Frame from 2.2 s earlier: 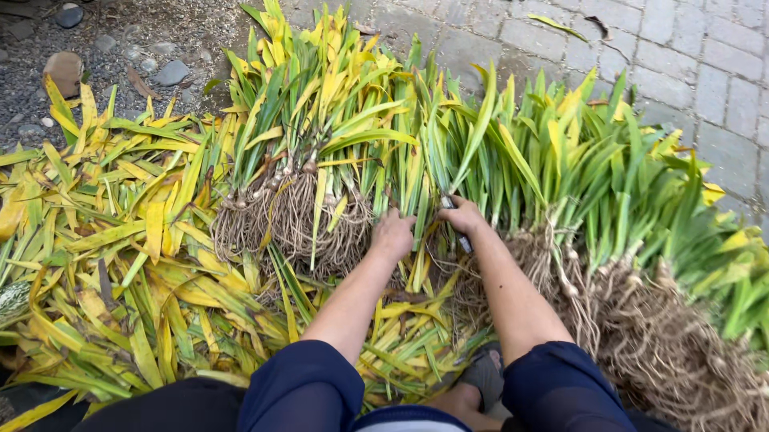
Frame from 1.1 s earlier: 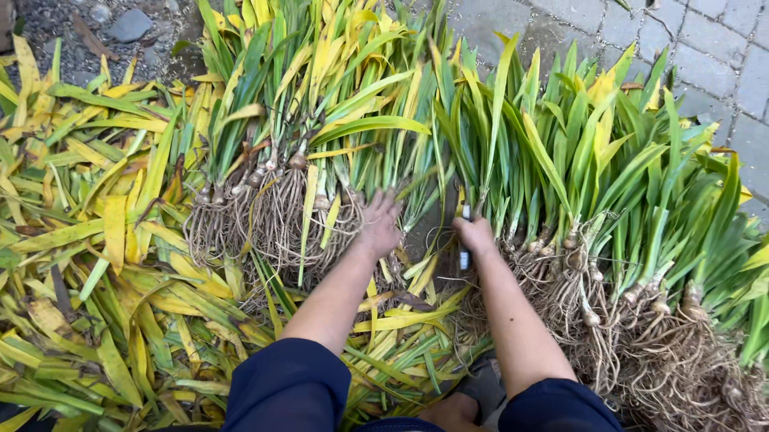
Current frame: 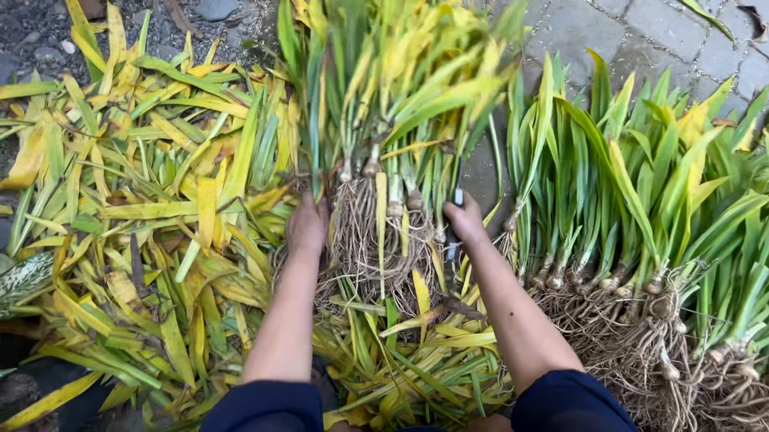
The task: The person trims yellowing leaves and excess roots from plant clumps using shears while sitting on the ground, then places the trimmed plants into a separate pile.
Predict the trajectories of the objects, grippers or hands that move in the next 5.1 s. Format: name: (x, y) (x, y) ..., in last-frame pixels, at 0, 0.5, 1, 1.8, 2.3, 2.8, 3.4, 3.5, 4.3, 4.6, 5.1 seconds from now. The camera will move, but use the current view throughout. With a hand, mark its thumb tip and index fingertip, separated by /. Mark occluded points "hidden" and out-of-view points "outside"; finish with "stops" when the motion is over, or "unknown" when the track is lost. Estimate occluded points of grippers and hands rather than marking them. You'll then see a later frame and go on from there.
black-handled pruning shears: (455, 218) (436, 206) (488, 232) (544, 258) (493, 395) outside (590, 375) (631, 410) (448, 394) (439, 401) (425, 426)
bunch of yellowing plants with roots: (379, 150) (359, 156) (361, 140) stops
single green plant with small bulb: hidden hidden hidden (474, 216) (475, 390) (423, 347) (441, 309) (450, 316) (394, 282) (392, 290) (404, 333)
left hand: (323, 200)/(317, 195) (322, 245)/(322, 227) (347, 202)/(337, 176) (477, 238)/(480, 228) (454, 402)/(486, 396) (387, 358)/(430, 356) (444, 356)/(424, 314) (453, 366)/(441, 324) (387, 357)/(378, 306) (371, 355)/(370, 308) (362, 403)/(374, 338)
right hand: (438, 208)/(443, 196) (415, 199)/(421, 184) (471, 224)/(478, 216) (553, 235)/(533, 221) (502, 380)/(512, 342) (458, 428)/(483, 393) (543, 426)/(551, 369) outside/(584, 404) outside/(469, 377) outside/(454, 381) outside/(439, 406)

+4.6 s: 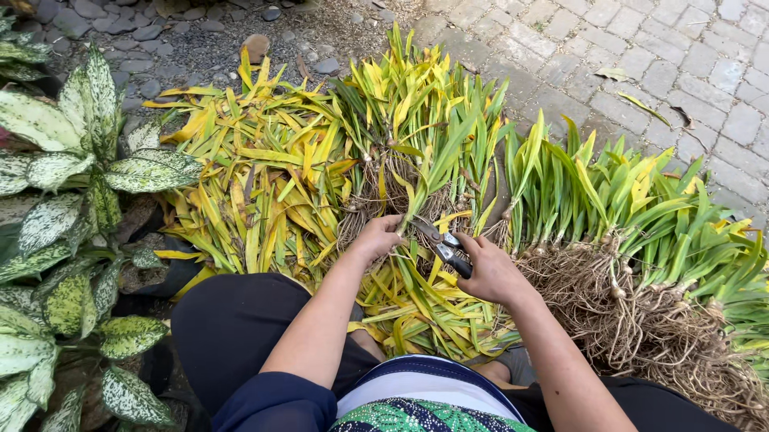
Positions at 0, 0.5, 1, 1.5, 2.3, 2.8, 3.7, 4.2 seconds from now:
black-handled pruning shears: (443, 245) (434, 254) (442, 262) (489, 264) (465, 254) (460, 257) (495, 246) (479, 250)
single green plant with small bulb: (419, 198) (426, 207) (433, 213) (429, 217) (430, 208) (430, 211) (439, 198) (451, 198)
left hand: (399, 241)/(402, 216) (393, 247)/(405, 219) (400, 254)/(411, 227) (412, 252)/(408, 239) (412, 233)/(417, 221) (410, 237)/(415, 222) (414, 241)/(418, 217) (415, 242)/(425, 224)
right hand: (462, 283)/(454, 235) (458, 290)/(444, 243) (456, 295)/(454, 262) (501, 298)/(498, 263) (480, 288)/(472, 246) (478, 288)/(471, 254) (506, 287)/(503, 245) (490, 284)/(489, 240)

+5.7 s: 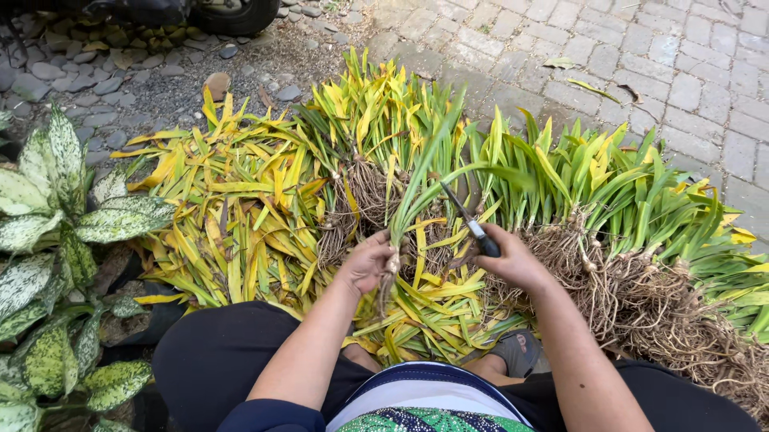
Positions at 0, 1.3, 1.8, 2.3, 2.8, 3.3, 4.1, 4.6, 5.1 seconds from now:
black-handled pruning shears: (473, 226) (558, 196) (601, 197) (586, 197) (519, 197) (534, 193) (466, 173) (435, 189) (451, 205)
single green plant with small bulb: (407, 210) (542, 175) (596, 167) (548, 179) (559, 176) hidden hidden hidden hidden
single long-leaved plant with trailing roots: hidden hidden hidden (391, 149) (387, 144) (387, 143) (395, 147) (388, 151) (417, 151)
left hand: (397, 253)/(401, 233) (495, 230)/(495, 199) (466, 220)/(471, 211) (409, 178)/(402, 182) (397, 182)/(383, 174) (390, 193)/(385, 174) (389, 220)/(386, 186) (379, 229)/(378, 200) (389, 233)/(394, 203)
right hand: (477, 271)/(471, 240) (533, 221)/(544, 201) (577, 216)/(594, 199) (572, 224)/(596, 206) (514, 225)/(527, 203) (522, 234)/(538, 204) (500, 210)/(487, 167) (463, 219)/(447, 178) (477, 231)/(461, 191)

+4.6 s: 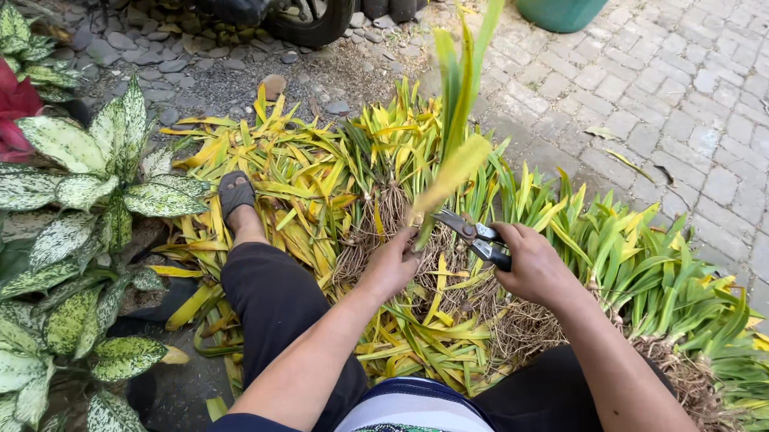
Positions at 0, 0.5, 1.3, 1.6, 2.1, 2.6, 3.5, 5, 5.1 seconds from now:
black-handled pruning shears: (478, 239) (490, 256) (494, 263) (501, 269) (497, 276) (484, 282) (511, 269) (501, 265) (502, 266)
single long-leaved plant with trailing roots: (441, 192) (469, 198) (465, 220) (473, 227) (480, 228) (463, 237) (435, 213) (458, 219) (459, 220)
left hand: (416, 267)/(420, 237) (425, 272)/(434, 243) (439, 283)/(443, 262) (437, 286)/(441, 266) (427, 277)/(440, 257) (408, 270)/(424, 262) (417, 249)/(419, 243) (428, 247)/(433, 247) (428, 247)/(432, 248)
right hand: (501, 274)/(493, 230) (511, 289)/(502, 245) (517, 297)/(507, 255) (526, 302)/(516, 258) (515, 311)/(505, 275) (490, 314)/(489, 303) (516, 301)/(509, 283) (510, 295)/(500, 262) (510, 295)/(500, 261)

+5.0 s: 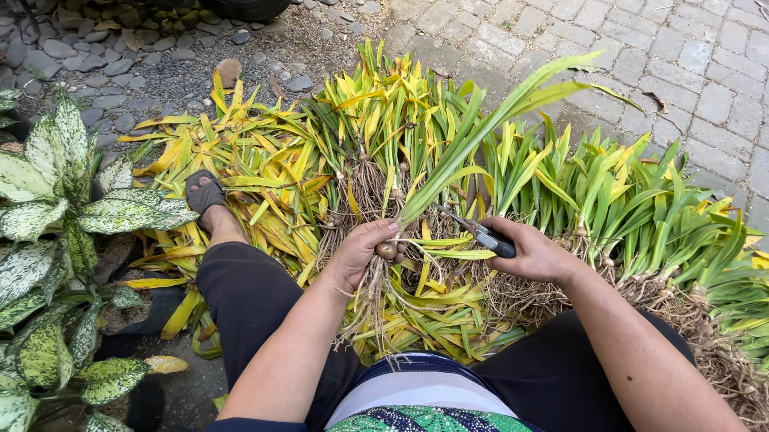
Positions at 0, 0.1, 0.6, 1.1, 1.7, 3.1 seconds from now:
black-handled pruning shears: (479, 233) (480, 234) (475, 237) (474, 249) (505, 268) (582, 240)
single long-leaved plant with trailing roots: (427, 192) (427, 193) (423, 196) (417, 194) (382, 170) hidden
left hand: (398, 227)/(405, 226) (399, 226)/(404, 227) (401, 230)/(406, 226) (390, 226)/(396, 223) (366, 211)/(369, 202) (477, 244)/(473, 252)
right hand: (491, 263)/(478, 229) (491, 263)/(479, 229) (482, 266)/(476, 239) (482, 273)/(476, 260) (521, 294)/(513, 272) (592, 270)/(582, 239)

